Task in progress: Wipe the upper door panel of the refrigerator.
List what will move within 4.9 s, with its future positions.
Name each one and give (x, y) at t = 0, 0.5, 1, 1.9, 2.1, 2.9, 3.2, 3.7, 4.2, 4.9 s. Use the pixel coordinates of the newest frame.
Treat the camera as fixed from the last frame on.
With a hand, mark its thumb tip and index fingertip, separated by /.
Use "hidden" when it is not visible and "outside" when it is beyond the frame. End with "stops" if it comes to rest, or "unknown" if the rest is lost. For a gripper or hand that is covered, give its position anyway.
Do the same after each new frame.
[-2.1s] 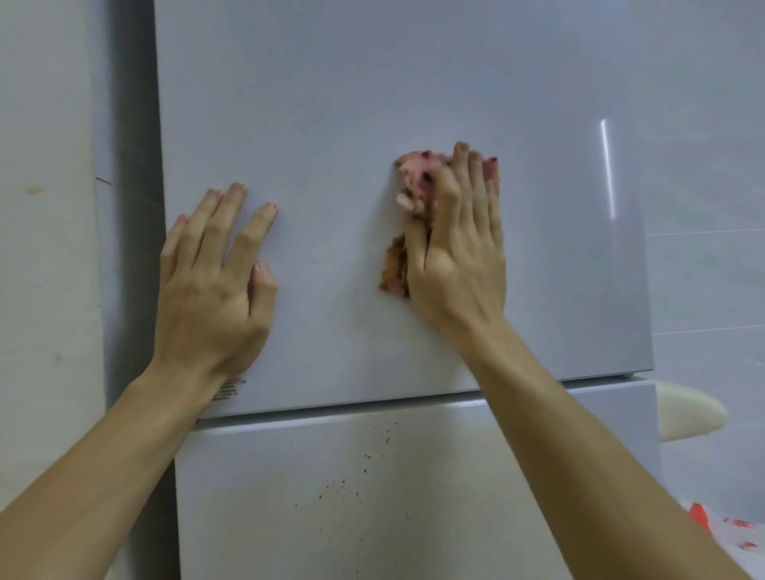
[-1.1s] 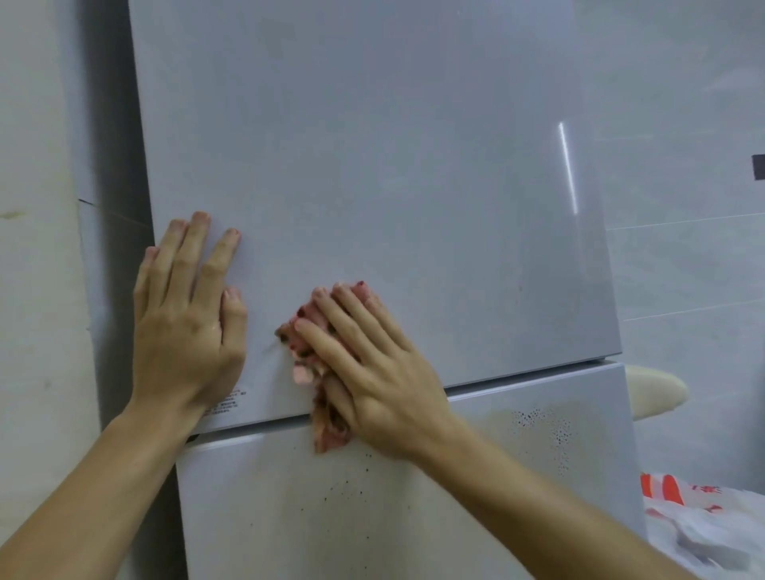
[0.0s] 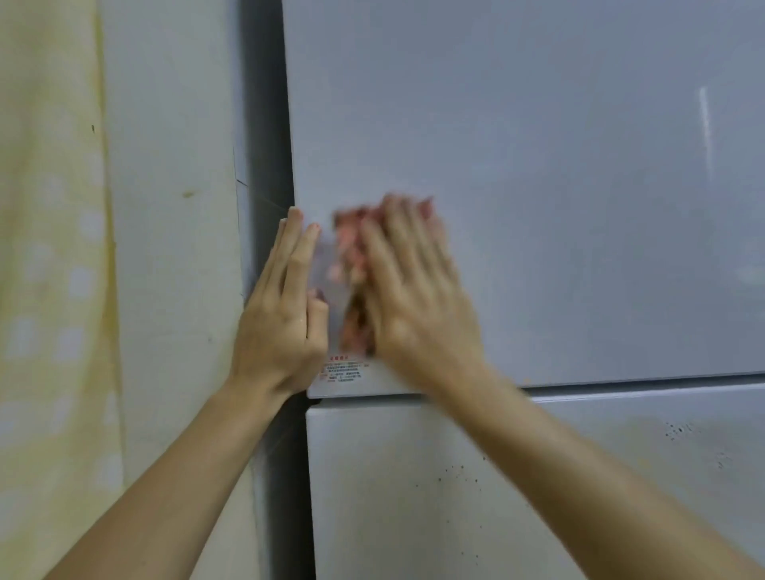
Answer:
pink patterned cloth: (368, 269) (369, 206) (396, 252) (450, 276) (451, 324) (532, 285) (570, 261) (681, 248) (588, 298) (739, 309)
left hand: (308, 288)/(310, 223) (262, 288)/(272, 236) (294, 288)/(299, 232) (348, 302)/(336, 239) (357, 300)/(345, 237) (433, 276)/(414, 211) (453, 288)/(445, 225) (493, 275)/(483, 212) (500, 284)/(488, 220) (501, 282)/(487, 223)
right hand: (377, 270)/(386, 215) (366, 201)/(380, 142) (409, 253)/(412, 201) (453, 275)/(473, 221) (457, 323)/(455, 265) (537, 280)/(542, 229) (573, 272)/(596, 214) (684, 238)/(722, 185) (603, 292)/(607, 240) (743, 307)/(759, 252)

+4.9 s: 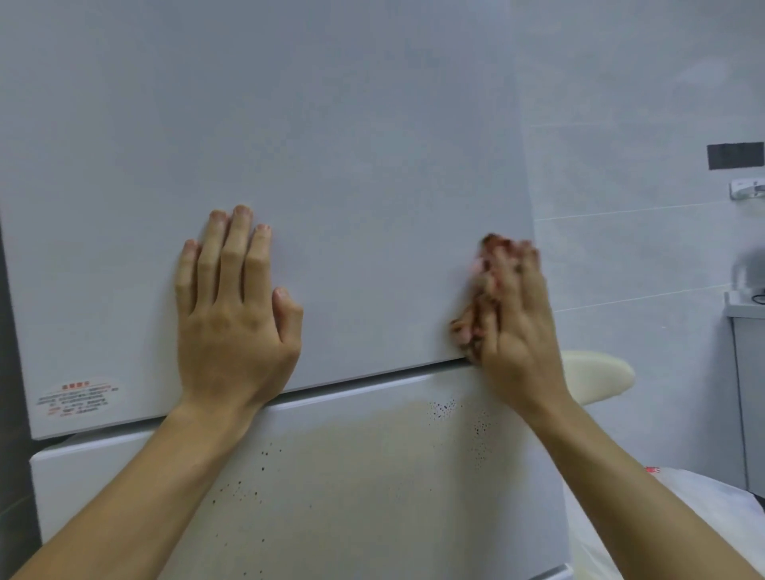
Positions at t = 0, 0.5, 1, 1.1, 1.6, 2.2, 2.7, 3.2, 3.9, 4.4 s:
pink patterned cloth: (488, 297) (493, 199) (470, 260) (453, 206) (357, 301) (493, 298) (302, 326) (499, 276) (380, 276) (365, 281)
left hand: (273, 284)/(252, 222) (271, 285)/(249, 222) (270, 285)/(250, 222) (266, 288)/(250, 224) (208, 279)/(201, 212) (197, 287)/(196, 218) (197, 289)/(196, 220) (174, 296)/(176, 229) (133, 304)/(126, 238) (127, 307)/(123, 239)
right hand: (488, 295)/(499, 247) (504, 185)/(539, 159) (452, 253)/(502, 214) (435, 197)/(488, 158) (342, 302)/(365, 244) (481, 286)/(545, 267) (285, 337)/(310, 271) (488, 271)/(536, 237) (372, 286)/(388, 228) (343, 297)/(387, 247)

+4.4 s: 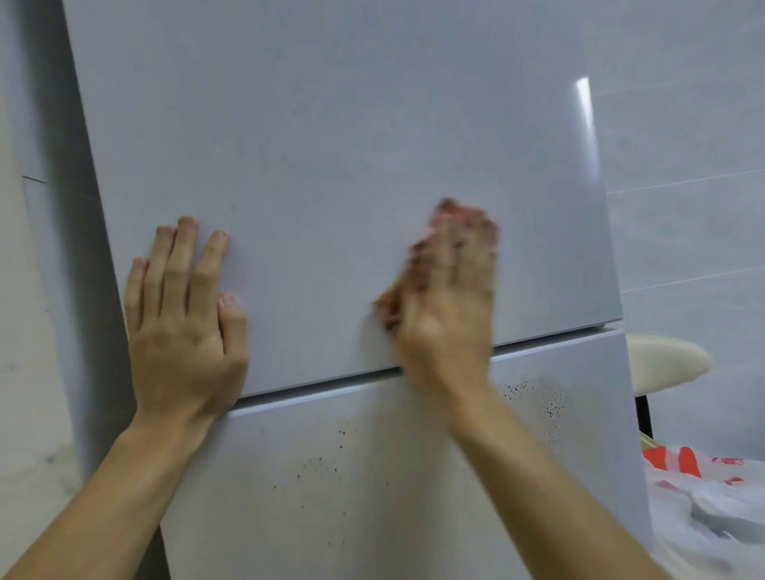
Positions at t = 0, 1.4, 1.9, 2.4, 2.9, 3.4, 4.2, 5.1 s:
pink patterned cloth: (430, 263) (172, 338) (273, 390) (285, 392) (290, 411) (382, 523) (292, 528) (310, 479)
left hand: (216, 296)/(209, 232) (137, 330)/(141, 273) (260, 337)/(316, 348) (235, 328)/(318, 330) (242, 344)/(327, 358) (337, 438)/(344, 385) (276, 408)/(286, 356) (248, 459)/(231, 378)
right hand: (409, 280)/(452, 228) (177, 346)/(176, 293) (245, 417)/(291, 278) (263, 515)/(297, 352) (307, 466)/(306, 418) (353, 337)/(319, 366) (335, 399)/(304, 424) (343, 387)/(375, 357)

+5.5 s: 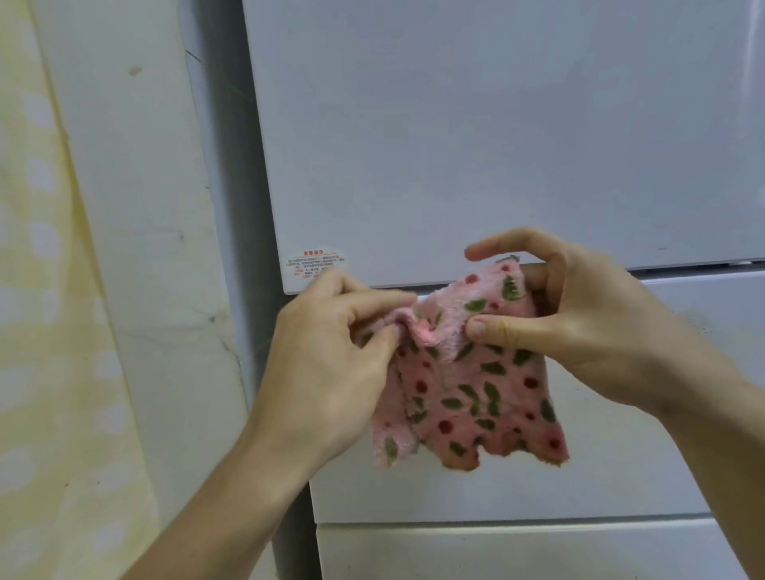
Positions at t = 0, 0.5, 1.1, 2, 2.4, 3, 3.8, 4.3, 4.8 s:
pink patterned cloth: (469, 368) (386, 249) (331, 126) (517, 236) (620, 175) (749, 166) outside (459, 130) (733, 62)
left hand: (402, 324)/(424, 287) (343, 204)/(339, 182) (248, 185)/(234, 138) (403, 210)/(398, 139) (428, 217)/(416, 146) (459, 226)/(426, 152) (457, 225)/(421, 152) (407, 218)/(382, 139) (371, 203)/(347, 139)
right hand: (465, 335)/(458, 266) (393, 245)/(415, 212) (295, 152)/(300, 82) (486, 254)/(505, 189) (578, 189)/(623, 125) (701, 184)/(748, 127) (738, 210)/outside (439, 158)/(440, 92) (679, 68)/outside

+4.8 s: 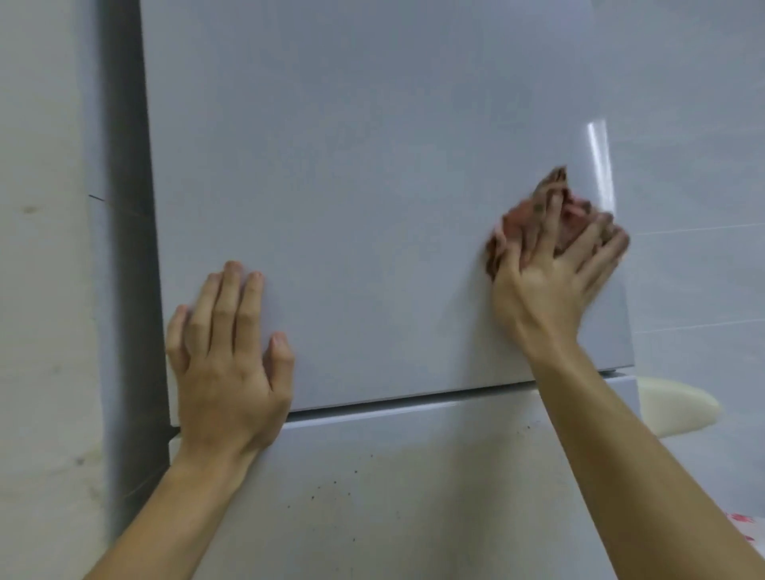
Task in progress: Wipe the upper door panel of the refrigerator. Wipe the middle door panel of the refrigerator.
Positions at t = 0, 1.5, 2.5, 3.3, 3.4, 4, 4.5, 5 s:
pink patterned cloth: (545, 227) (349, 285) (498, 317) (505, 356) (567, 357) (225, 430) (366, 423) (622, 397)
left hand: (267, 332)/(246, 275) (258, 355)/(241, 288) (240, 363)/(199, 302) (216, 406)/(169, 354) (206, 407)/(157, 356) (143, 423)/(154, 373) (226, 443)/(190, 388) (231, 439)/(189, 390)
right hand: (510, 229)/(559, 191) (345, 305)/(350, 252) (462, 332)/(510, 288) (489, 364)/(512, 317) (548, 357)/(589, 317) (179, 467)/(179, 421) (376, 421)/(368, 405) (626, 393)/(610, 378)

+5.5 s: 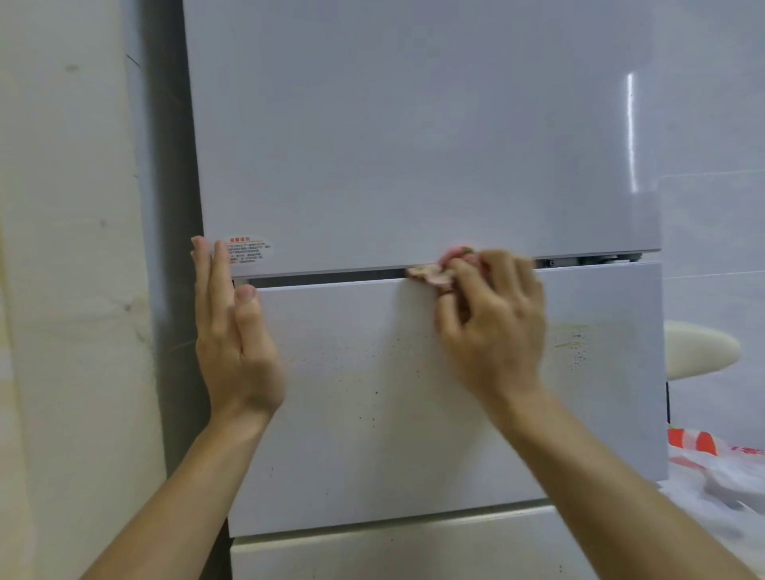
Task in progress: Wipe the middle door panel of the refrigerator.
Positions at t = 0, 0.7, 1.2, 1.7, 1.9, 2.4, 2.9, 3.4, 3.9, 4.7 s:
pink patterned cloth: (454, 277) (393, 288) (567, 294) (291, 295) (268, 317) (240, 434) (247, 467) (248, 300) (260, 491) (319, 468)
left hand: (234, 292)/(215, 244) (233, 297)/(214, 247) (222, 313)/(203, 256) (160, 318)/(133, 263) (170, 333)/(127, 275) (163, 333)/(125, 277) (162, 340)/(127, 283) (161, 341)/(126, 284) (158, 343)/(126, 284) (243, 378)/(234, 318)
right hand: (453, 285)/(451, 268) (401, 292)/(394, 279) (572, 271)/(551, 266) (282, 300)/(284, 274) (237, 331)/(237, 288) (250, 432)/(218, 407) (243, 496)/(201, 457) (287, 304)/(257, 268) (249, 535)/(225, 520) (360, 466)/(308, 434)

